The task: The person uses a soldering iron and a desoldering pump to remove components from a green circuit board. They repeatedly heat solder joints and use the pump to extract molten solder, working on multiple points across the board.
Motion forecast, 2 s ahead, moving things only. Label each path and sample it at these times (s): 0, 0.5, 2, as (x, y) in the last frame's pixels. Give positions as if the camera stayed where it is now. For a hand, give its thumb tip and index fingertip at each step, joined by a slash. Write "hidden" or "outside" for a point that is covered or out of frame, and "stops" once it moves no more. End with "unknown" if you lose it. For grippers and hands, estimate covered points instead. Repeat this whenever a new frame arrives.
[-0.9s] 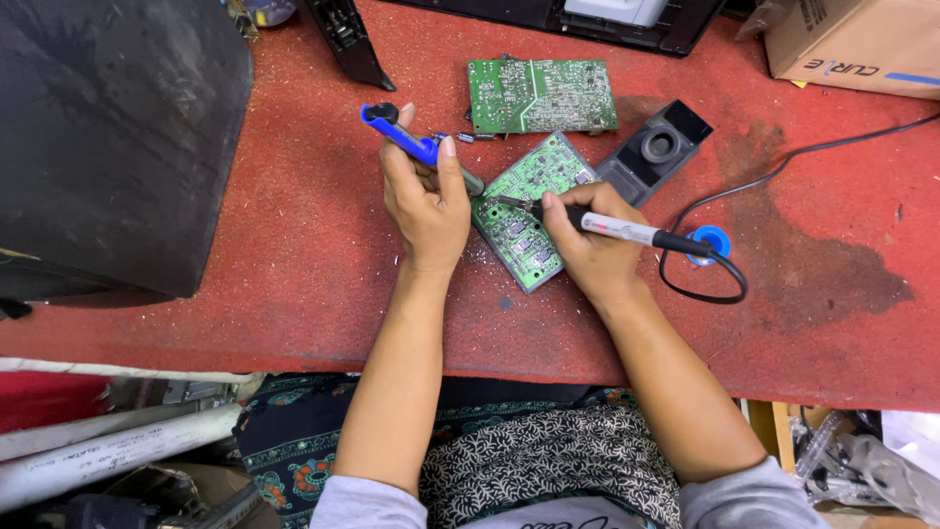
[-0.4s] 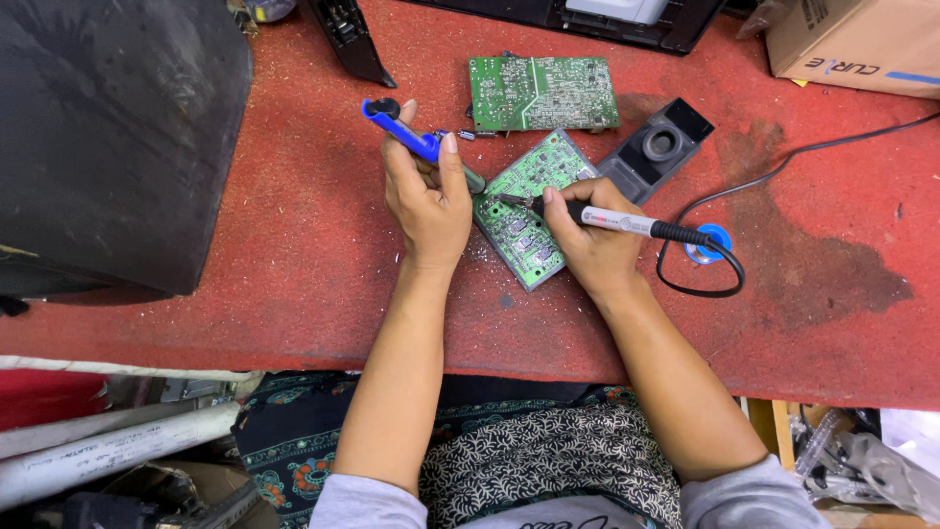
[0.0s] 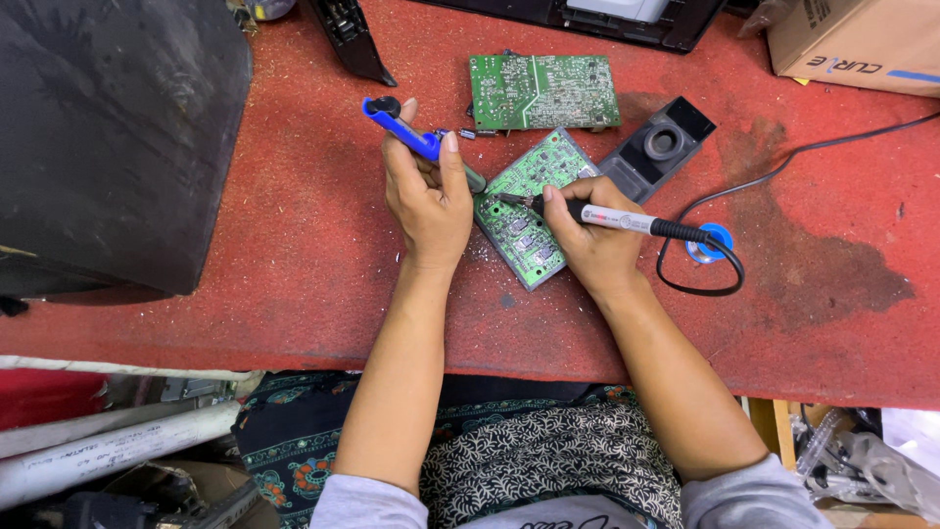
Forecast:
blue and silver desoldering pump: (423, 144) (417, 144) (390, 164)
left hand: (446, 136)/(409, 105) (440, 136)/(402, 107) (355, 137)/(342, 108)

